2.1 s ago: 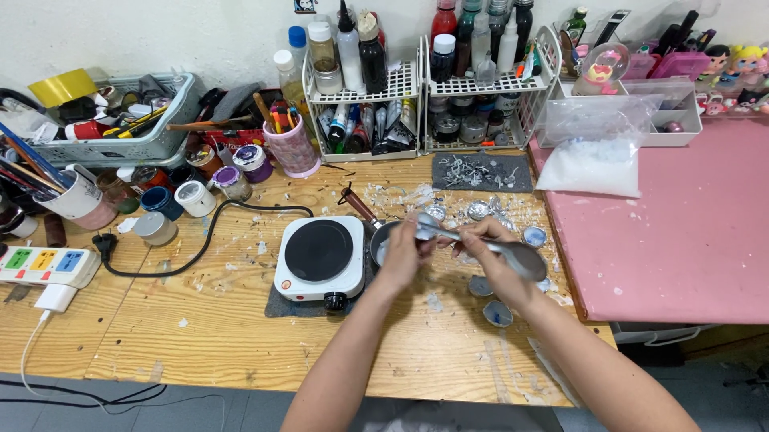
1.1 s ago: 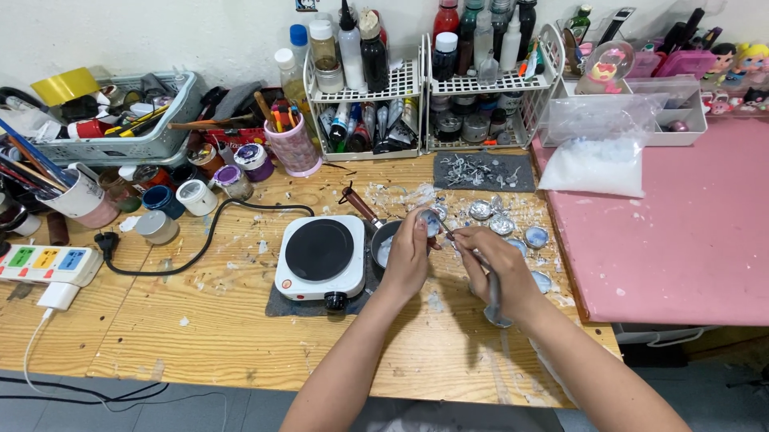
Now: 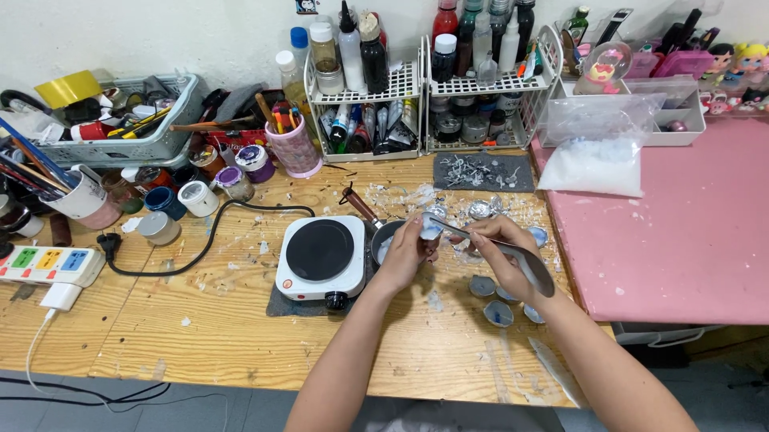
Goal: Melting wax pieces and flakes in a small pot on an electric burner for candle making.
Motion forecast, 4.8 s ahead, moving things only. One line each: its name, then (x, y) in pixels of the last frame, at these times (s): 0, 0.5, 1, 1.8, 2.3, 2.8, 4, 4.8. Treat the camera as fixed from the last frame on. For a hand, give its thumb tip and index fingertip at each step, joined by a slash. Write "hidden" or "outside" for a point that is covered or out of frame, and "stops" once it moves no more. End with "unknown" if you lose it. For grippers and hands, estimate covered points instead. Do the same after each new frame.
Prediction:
metal spoon: (500, 246) (494, 255) (485, 264) (496, 246) (491, 250) (505, 247) (480, 274) (506, 243)
left hand: (417, 216)/(436, 229) (422, 219)/(436, 221) (420, 219)/(433, 222) (418, 219)/(433, 218) (422, 222)/(436, 248) (425, 221)/(439, 227) (413, 219)/(412, 219) (408, 212)/(428, 203)
right hand: (476, 238)/(475, 239) (475, 246)/(474, 242) (464, 253)/(467, 246) (474, 242)/(471, 238) (469, 246)/(470, 244) (485, 241)/(483, 240) (453, 266)/(449, 255) (485, 235)/(481, 228)

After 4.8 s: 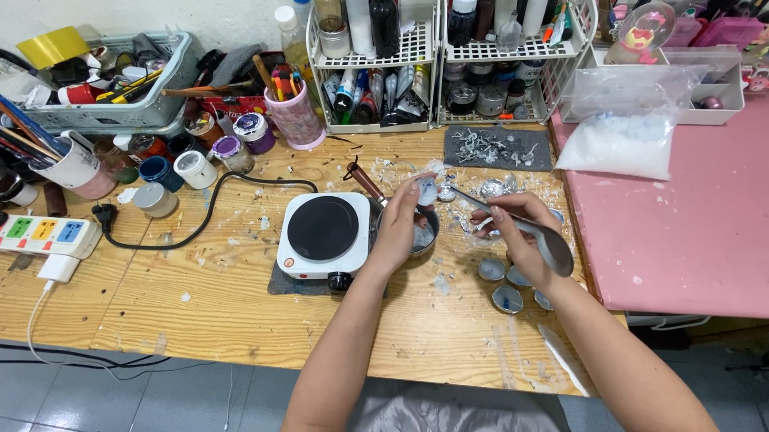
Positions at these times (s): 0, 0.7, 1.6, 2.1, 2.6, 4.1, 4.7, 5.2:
metal spoon: (517, 221) (492, 238) (511, 218) (505, 220) (513, 219) (521, 203) (526, 209) (497, 224)
aluminium tealight cup: (427, 191) (438, 197) (440, 199) (442, 196) (443, 200) (445, 208) (439, 199) (408, 202)
pale blue wax disc: (427, 191) (438, 197) (440, 199) (442, 196) (443, 200) (445, 208) (439, 201) (408, 202)
left hand: (412, 186)/(434, 177) (432, 204)/(437, 179) (435, 199)/(443, 182) (441, 201)/(444, 179) (438, 201)/(446, 182) (440, 207)/(453, 191) (435, 201)/(446, 185) (433, 213)/(416, 188)
right hand: (495, 213)/(491, 205) (474, 227)/(470, 210) (486, 213)/(480, 203) (484, 216)/(478, 204) (490, 213)/(484, 207) (505, 195)/(496, 199) (505, 201)/(499, 204) (476, 219)/(467, 218)

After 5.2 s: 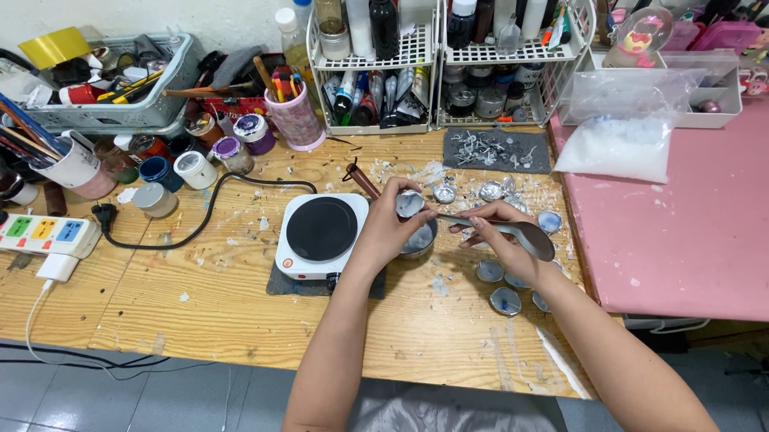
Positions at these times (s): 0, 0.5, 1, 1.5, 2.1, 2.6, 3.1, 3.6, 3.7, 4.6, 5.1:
metal spoon: (497, 227) (495, 225) (505, 233) (497, 239) (488, 250) (507, 229) (511, 225) (514, 228) (511, 243) (516, 225) (516, 226)
aluminium tealight cup: (410, 204) (405, 208) (433, 200) (435, 206) (437, 208) (440, 212) (436, 217) (432, 220) (434, 217) (428, 228) (431, 231)
pale blue wax disc: (410, 204) (405, 208) (433, 200) (435, 206) (437, 208) (440, 212) (436, 217) (432, 220) (434, 217) (428, 228) (431, 231)
left hand: (434, 214)/(418, 190) (424, 214)/(407, 192) (427, 193)/(433, 176) (435, 201)/(439, 189) (434, 198)/(443, 195) (434, 198)/(444, 197) (426, 197)/(450, 209) (412, 190)/(448, 213) (415, 190)/(449, 211) (419, 196)/(448, 223) (425, 199)/(450, 232)
right hand: (477, 221)/(468, 220) (479, 218)/(472, 218) (484, 223)/(478, 217) (477, 229)/(475, 222) (468, 234)/(467, 224) (483, 223)/(480, 215) (487, 224)/(484, 219) (490, 224)/(486, 221) (481, 234)/(475, 228) (492, 221)/(486, 224) (500, 222)/(491, 222)

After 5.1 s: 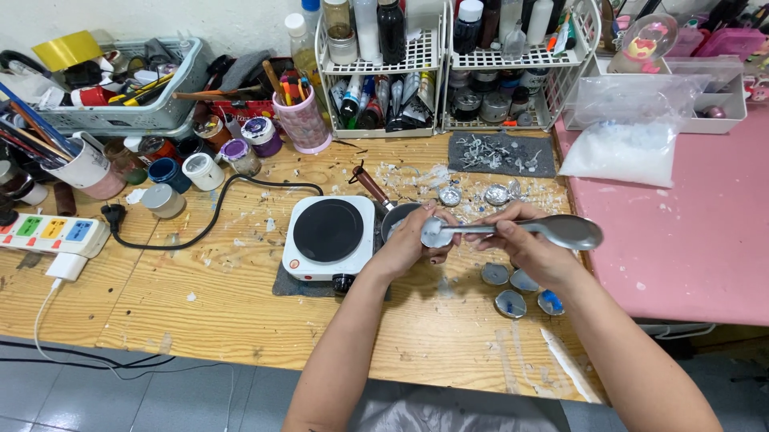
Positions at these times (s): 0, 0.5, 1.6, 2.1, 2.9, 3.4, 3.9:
metal spoon: (521, 228) (520, 227) (524, 236) (504, 248) (509, 234) stops
aluminium tealight cup: (436, 233) (422, 216) (432, 203) (444, 207) (441, 213) stops
pale blue wax disc: (436, 233) (422, 216) (432, 203) (444, 208) (441, 213) stops
left hand: (431, 200)/(455, 234) (431, 203)/(429, 210) (414, 190)/(444, 209) (438, 203)/(453, 201) (439, 206)/(445, 216) (436, 210)/(446, 213) (437, 210)/(447, 209)
right hand: (505, 224)/(497, 224) (498, 223)/(491, 222) (506, 229)/(499, 222) (482, 235)/(479, 225) (489, 228)/(482, 218) stops

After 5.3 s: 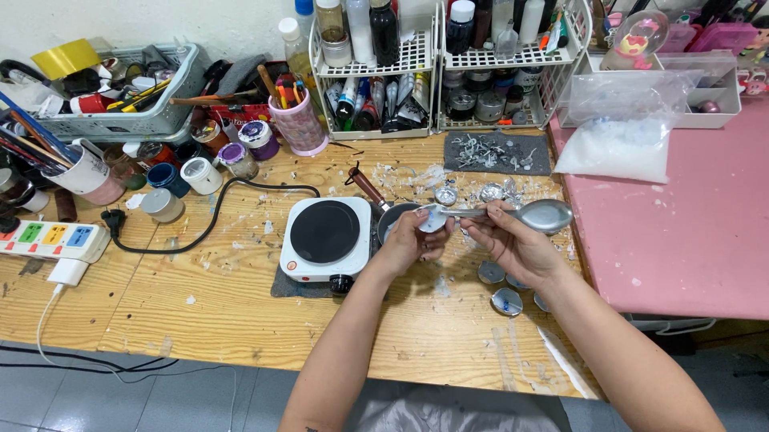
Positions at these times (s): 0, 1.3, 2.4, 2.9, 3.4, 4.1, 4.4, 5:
metal spoon: (505, 214) (520, 212) (502, 245) (496, 243) (490, 248) (487, 253) (485, 255) (498, 235)
aluminium tealight cup: (431, 218) (415, 202) (428, 204) (429, 207) (429, 209) (421, 211) (422, 212) (429, 219)
pale blue wax disc: (431, 220) (415, 202) (428, 204) (429, 206) (428, 209) (421, 211) (421, 212) (429, 219)
left hand: (424, 211)/(449, 231) (424, 200)/(433, 201) (427, 199)/(440, 189) (422, 197)/(435, 192) (418, 199)/(437, 200) (424, 197)/(435, 203) (426, 196)/(436, 204) (422, 201)/(437, 209)
right hand: (497, 208)/(487, 210) (504, 204)/(497, 209) (479, 232)/(471, 224) (477, 233)/(469, 223) (470, 237)/(465, 226) (468, 241)/(465, 231) (465, 243)/(461, 232) (481, 229)/(475, 225)

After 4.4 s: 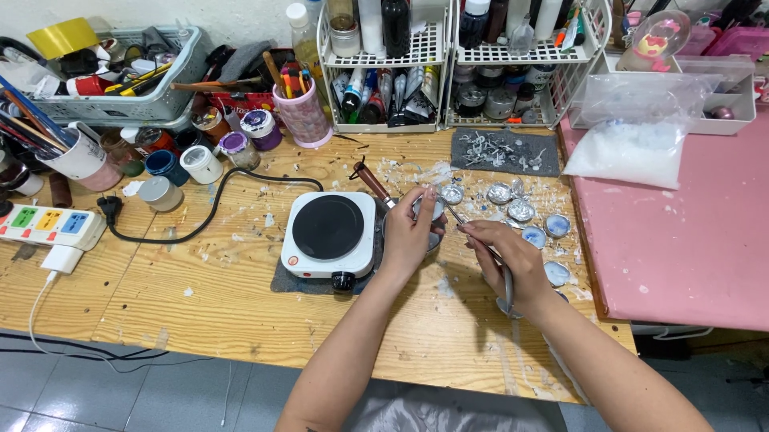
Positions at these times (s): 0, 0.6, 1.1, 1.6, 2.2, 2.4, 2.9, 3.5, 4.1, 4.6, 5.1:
metal spoon: (493, 253) (506, 234) (515, 224) (511, 222) (515, 224) (519, 229) (534, 221) (530, 228) (483, 215) (488, 224) (520, 207)
aluminium tealight cup: (429, 208) (436, 215) (434, 219) (430, 217) (430, 216) (439, 215) (442, 215) (434, 209) (420, 188) (455, 209) (491, 203)
pale blue wax disc: (429, 208) (436, 215) (435, 219) (430, 217) (430, 216) (439, 215) (442, 215) (477, 211) (427, 233) hidden hidden
left hand: (435, 192)/(443, 200) (430, 196)/(444, 205) (424, 193)/(448, 211) (409, 185)/(448, 213) (412, 184)/(443, 230) (422, 189)/(448, 222) (430, 191)/(448, 216) (419, 193)/(449, 207) (417, 184)/(425, 165) (449, 210)/(450, 183) (468, 216)/(458, 190)
right hand: (473, 241)/(469, 229) (489, 228)/(483, 223) (501, 215)/(486, 217) (499, 213)/(488, 215) (499, 216)/(485, 218) (497, 217)/(483, 222) (555, 199)/(519, 207) (490, 216)/(486, 217) (456, 214)/(452, 201) (465, 214)/(467, 208) (498, 203)/(500, 195)

